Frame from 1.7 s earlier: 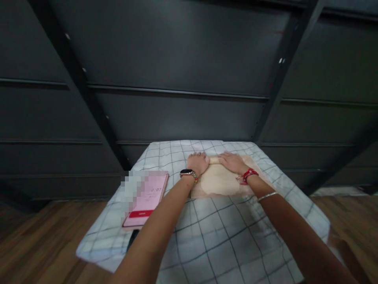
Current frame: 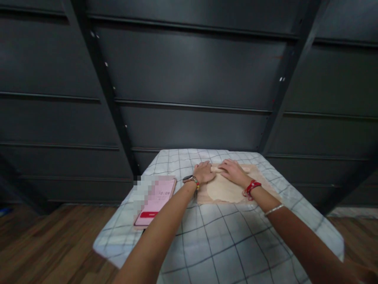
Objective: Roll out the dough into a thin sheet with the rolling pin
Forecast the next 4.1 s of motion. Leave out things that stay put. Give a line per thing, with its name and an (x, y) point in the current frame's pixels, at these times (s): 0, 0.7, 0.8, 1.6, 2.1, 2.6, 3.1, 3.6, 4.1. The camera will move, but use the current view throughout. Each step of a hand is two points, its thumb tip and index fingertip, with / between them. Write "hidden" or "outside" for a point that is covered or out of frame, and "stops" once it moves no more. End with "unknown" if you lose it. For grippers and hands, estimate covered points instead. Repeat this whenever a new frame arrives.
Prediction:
wooden rolling pin: (221, 170) (223, 169) (223, 169) (224, 168) (226, 175) (226, 172) (226, 179) (226, 172) (226, 174)
left hand: (215, 174)/(212, 167) (215, 174)/(212, 167) (215, 174)/(212, 168) (216, 173)/(214, 169) (217, 166)/(216, 164) (216, 164)/(213, 163) (215, 175)/(214, 173) (219, 160)/(217, 155) (218, 162)/(218, 159)
right hand: (222, 173)/(219, 169) (219, 171)/(220, 170) (219, 171)/(220, 170) (235, 170)/(232, 166) (233, 170)/(229, 167) unknown

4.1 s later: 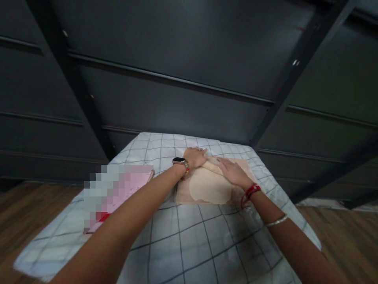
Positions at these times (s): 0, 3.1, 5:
wooden rolling pin: (213, 168) (210, 176) (212, 182)
left hand: (206, 154)/(207, 150) (204, 163)/(205, 159) (215, 168)/(215, 165)

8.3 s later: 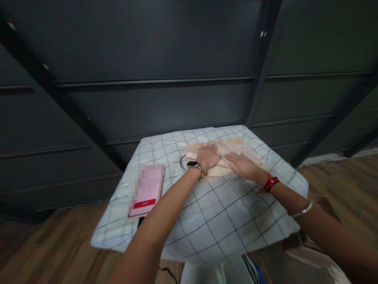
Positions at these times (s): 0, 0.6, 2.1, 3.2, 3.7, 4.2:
wooden rolling pin: (217, 161) (218, 158) (218, 154) (205, 168) (198, 164) (196, 161)
right hand: (229, 165)/(224, 158) (228, 160)/(225, 159) (225, 149)/(225, 151) (213, 168)/(207, 165) (199, 155)/(195, 149) (196, 149)/(192, 145)

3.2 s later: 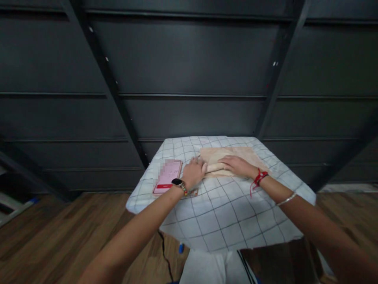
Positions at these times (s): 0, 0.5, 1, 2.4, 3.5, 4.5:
wooden rolling pin: (216, 166) (210, 163) (208, 161) (210, 160) (211, 156) (215, 162)
left hand: (206, 164)/(204, 161) (200, 159)/(200, 157) (200, 156)/(198, 157) (203, 152)/(200, 147) (201, 143)/(197, 140) (207, 156)/(206, 155)
right hand: (223, 167)/(218, 164) (212, 155)/(209, 151) (210, 151)/(207, 148) unknown

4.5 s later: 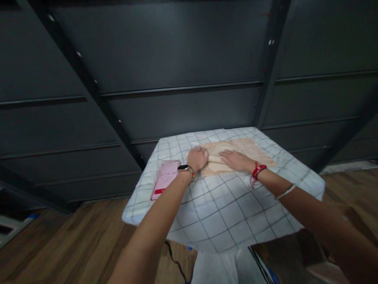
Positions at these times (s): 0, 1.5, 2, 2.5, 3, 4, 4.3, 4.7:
wooden rolling pin: (216, 159) (208, 163) (215, 162) (205, 164) (216, 156) (210, 159) (208, 159) (220, 155)
left hand: (206, 153)/(205, 152) (202, 156)/(204, 153) (211, 150)/(212, 149) (201, 159)/(203, 156) (211, 149)/(211, 146) (208, 149)/(211, 146) (207, 149)/(209, 146) (220, 147)/(220, 147)
right hand: (221, 159)/(217, 158) (218, 178)/(210, 168) (223, 166)/(220, 161) (215, 177)/(208, 168) (228, 165)/(218, 159) (210, 173)/(205, 165) (210, 173)/(201, 168) (224, 170)/(218, 160)

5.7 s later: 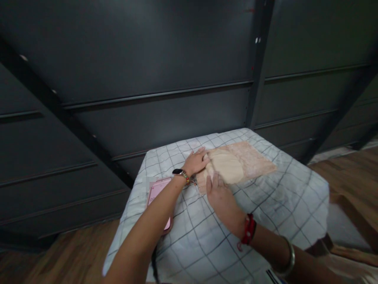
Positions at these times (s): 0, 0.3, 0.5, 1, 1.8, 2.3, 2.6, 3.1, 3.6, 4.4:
wooden rolling pin: (210, 169) (204, 167) (201, 166) (220, 163) (211, 166) (212, 166) (212, 166) (211, 167) (206, 164) (207, 166)
left hand: (209, 159)/(210, 153) (202, 161)/(200, 153) (199, 159)/(195, 151) (207, 165)/(208, 161) (206, 170)/(207, 166) (207, 171)/(207, 168) (207, 171)/(207, 166) (204, 173)/(205, 168) (199, 163)/(199, 160) unknown
right hand: (214, 189)/(208, 177) (202, 195)/(197, 183) (205, 193)/(198, 182) (234, 164)/(226, 157) (216, 167)/(211, 166) (219, 169)/(212, 167) (219, 168)/(212, 166) (218, 165)/(212, 164) (208, 158)/(206, 158) (209, 161)/(208, 159)

